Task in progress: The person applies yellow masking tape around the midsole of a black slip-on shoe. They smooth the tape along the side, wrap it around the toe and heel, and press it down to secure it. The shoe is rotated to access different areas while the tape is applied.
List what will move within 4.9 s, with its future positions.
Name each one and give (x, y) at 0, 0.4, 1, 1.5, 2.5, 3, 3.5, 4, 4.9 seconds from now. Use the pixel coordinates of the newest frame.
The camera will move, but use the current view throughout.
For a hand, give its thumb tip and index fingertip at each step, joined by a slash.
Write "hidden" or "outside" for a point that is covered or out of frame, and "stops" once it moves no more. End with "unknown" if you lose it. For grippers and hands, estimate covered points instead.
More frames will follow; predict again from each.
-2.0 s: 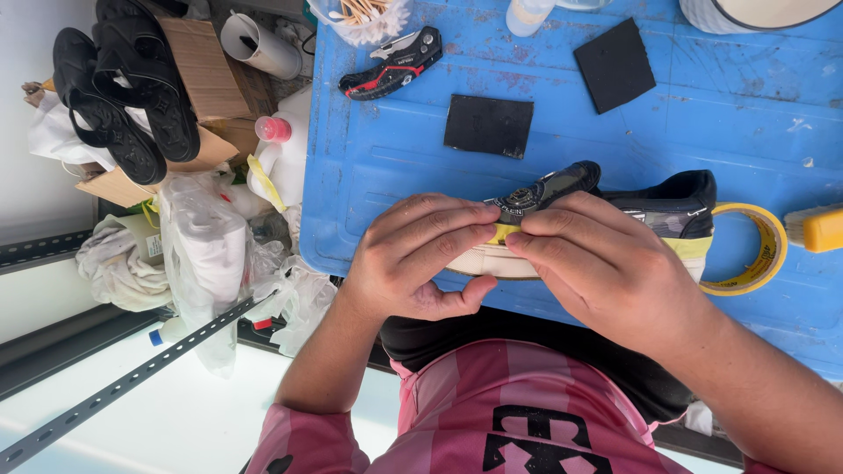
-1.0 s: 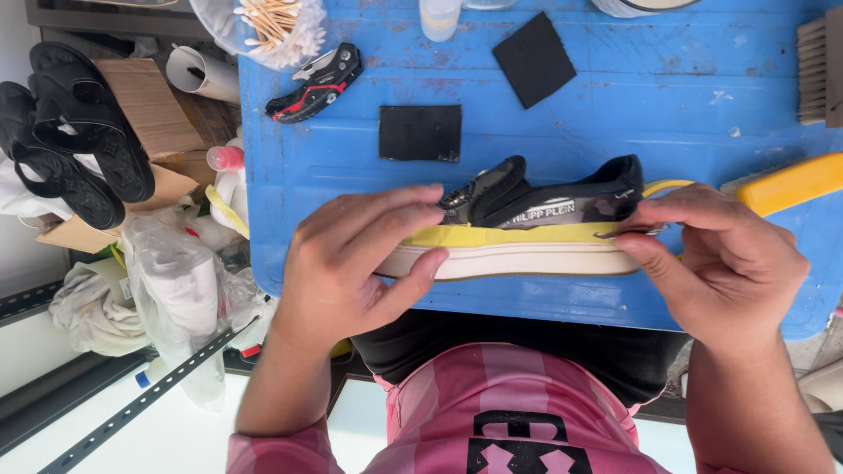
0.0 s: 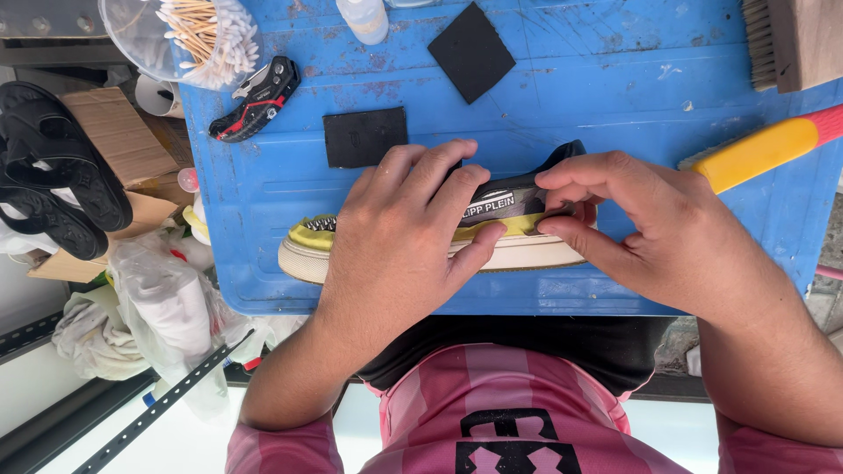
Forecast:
small metal blade tool: (558, 216) (558, 212) (557, 213) (534, 217) (590, 212) (582, 212) (562, 214) hidden hidden
right hand: (550, 229)/(553, 178) (551, 226)/(559, 173) (554, 233)/(589, 187) (538, 232)/(567, 200) (580, 226)/(623, 182) (570, 225)/(601, 187) (565, 227)/(589, 200) (551, 229)/(575, 202) (575, 218)/(601, 202)

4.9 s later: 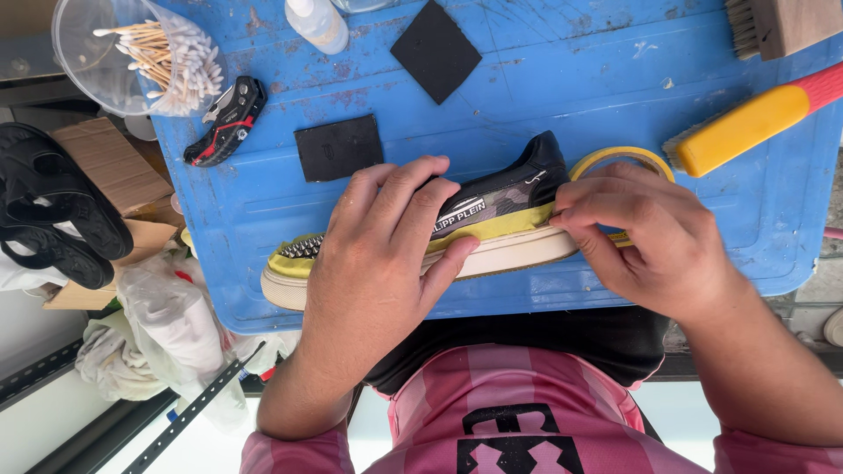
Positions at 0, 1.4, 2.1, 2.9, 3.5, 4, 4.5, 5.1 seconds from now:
black slip-on shoe with taped white sole: (441, 230) (423, 268) (378, 322) (367, 313) (373, 316) (363, 309) (371, 305) (379, 297)
small metal blade tool: hidden hidden (571, 285) (494, 219) (425, 287) (431, 281) (452, 272) (485, 258)
left hand: (473, 247)/(447, 186) (386, 323)/(276, 291) (396, 280)/(493, 171) (432, 340)/(383, 264) (417, 332)/(365, 281) (417, 325)/(383, 265) (419, 322)/(385, 261) (420, 318)/(385, 256)
right hand: (558, 221)/(579, 205) (543, 205)/(544, 194) (584, 293)/(595, 286) (501, 230)/(519, 221) (437, 296)/(443, 301) (439, 294)/(445, 295) (457, 280)/(462, 282) (489, 268)/(502, 276)

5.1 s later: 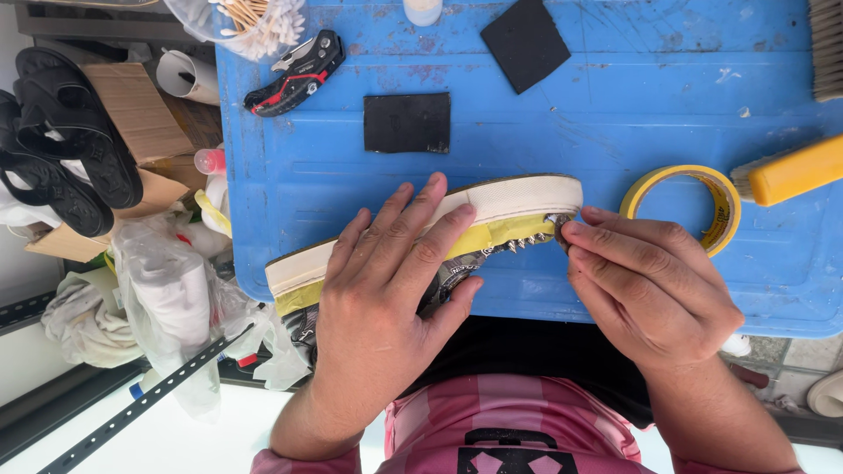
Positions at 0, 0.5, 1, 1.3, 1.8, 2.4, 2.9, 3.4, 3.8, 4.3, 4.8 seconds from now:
black slip-on shoe with taped white sole: (441, 250) (441, 244) (452, 234) (524, 303) (573, 355) (593, 377) (597, 368) stops
small metal blade tool: (561, 228) (573, 225) (607, 212) (675, 222) (653, 292) (635, 303) (659, 304) (663, 300) (661, 290) (658, 278) (657, 280)
left hand: (474, 281)/(463, 206) (476, 279)/(461, 203) (459, 299)/(456, 165) (533, 366)/(459, 207) (590, 354)/(520, 246) (637, 325)/(648, 241) (641, 325)/(663, 239) (656, 331)/(660, 238) (656, 331)/(661, 238) (655, 330)/(653, 233) (653, 330)/(651, 234)
right hand: (561, 239)/(580, 246) (574, 232)/(593, 251) (608, 224)/(634, 226) (670, 241)/(700, 250) (657, 306)/(694, 306) (651, 315)/(665, 314) (672, 340)/(672, 319) (676, 335)/(685, 308) (689, 304)/(706, 293) (673, 287)/(692, 267) (668, 289)/(689, 270)

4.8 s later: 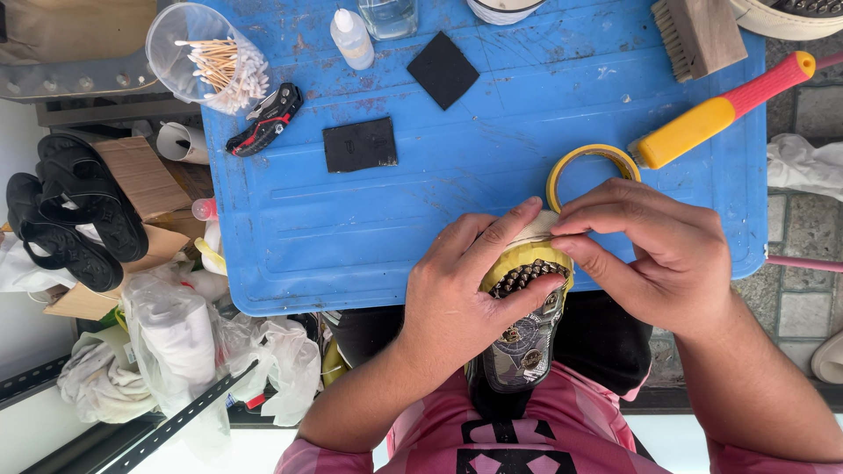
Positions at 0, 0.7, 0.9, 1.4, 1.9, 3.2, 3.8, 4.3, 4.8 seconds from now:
black slip-on shoe with taped white sole: (519, 320) (513, 315) (512, 313) (510, 310) (510, 308) (507, 305) stops
small metal blade tool: (545, 237) (557, 236) (545, 240) (540, 248) (544, 247) (545, 237) (545, 236) (547, 243) (554, 254)
left hand: (559, 282)/(534, 201) (547, 276)/(519, 197) (545, 275)/(517, 195) (543, 277)/(516, 194) (542, 277)/(513, 194) (537, 272)/(508, 193) stops
right hand: (556, 243)/(565, 223) (565, 244)/(583, 232) (552, 247)/(571, 236) (542, 255)/(559, 245) (552, 254)/(565, 245) (552, 242)/(574, 233) (554, 240)/(574, 230) (546, 253)/(567, 251) (548, 261)/(573, 270)

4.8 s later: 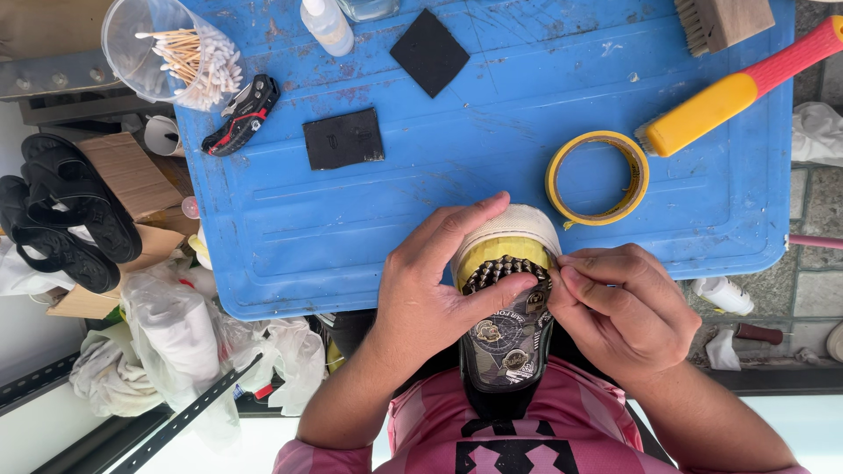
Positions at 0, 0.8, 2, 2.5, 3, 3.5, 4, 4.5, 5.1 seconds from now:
black slip-on shoe with taped white sole: (506, 316) (506, 315) (426, 273) (446, 216) (479, 176) (458, 178) (458, 178) (460, 172) (469, 169)
small metal blade tool: (556, 262) (560, 274) hidden hidden (650, 95) (366, 234) (369, 231) (391, 210) (419, 200)
left hand: (533, 283)/(501, 198) (531, 283)/(500, 199) (325, 228)/(280, 188) (325, 232)/(288, 210) (389, 250)/(343, 203) (387, 248)/(343, 201) (392, 253)/(353, 208) (396, 253)/(357, 208) (399, 253)/(363, 212)
right hand: (549, 269)/(576, 280) (551, 277)/(577, 291) (621, 221)/(632, 218) (662, 208)/(673, 200) (654, 106)/(658, 100) (381, 251)/(378, 243) (384, 244)/(379, 239) (404, 227)/(402, 223) (427, 208)/(431, 207)

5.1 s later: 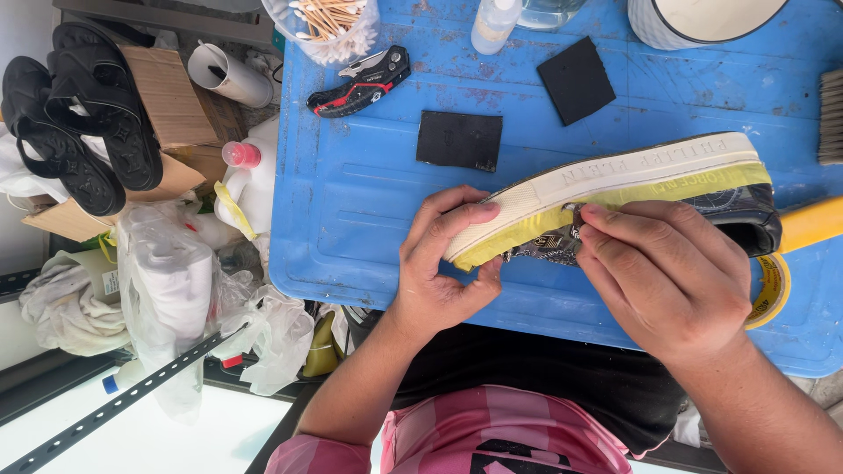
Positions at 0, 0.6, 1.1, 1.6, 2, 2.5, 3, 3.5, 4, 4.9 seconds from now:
black slip-on shoe with taped white sole: (615, 200) (613, 217) (626, 220) (627, 221) (621, 224) (614, 245) (627, 240) (626, 238) (626, 238) (585, 245)
small metal blade tool: (576, 217) (593, 233) (580, 239) (597, 238) (625, 233) (647, 257) (639, 250) (638, 253) (660, 251) (648, 270)
left hand: (495, 258)/(488, 208) (507, 285)/(510, 213) (531, 245)/(553, 198) (524, 245)/(549, 204) (520, 250)/(546, 208) (514, 241)/(548, 203) (578, 246)/(612, 213) (577, 247)/(610, 220) (574, 247)/(607, 221) (615, 264)/(634, 223)
right hand: (577, 228)/(595, 229) (598, 240)/(613, 235) (575, 264)/(587, 247) (604, 256)/(611, 240) (631, 244)/(646, 236) (650, 268)/(669, 262) (641, 270)/(671, 265) (650, 277)/(671, 275) (668, 273)/(694, 274) (649, 283)/(677, 285)

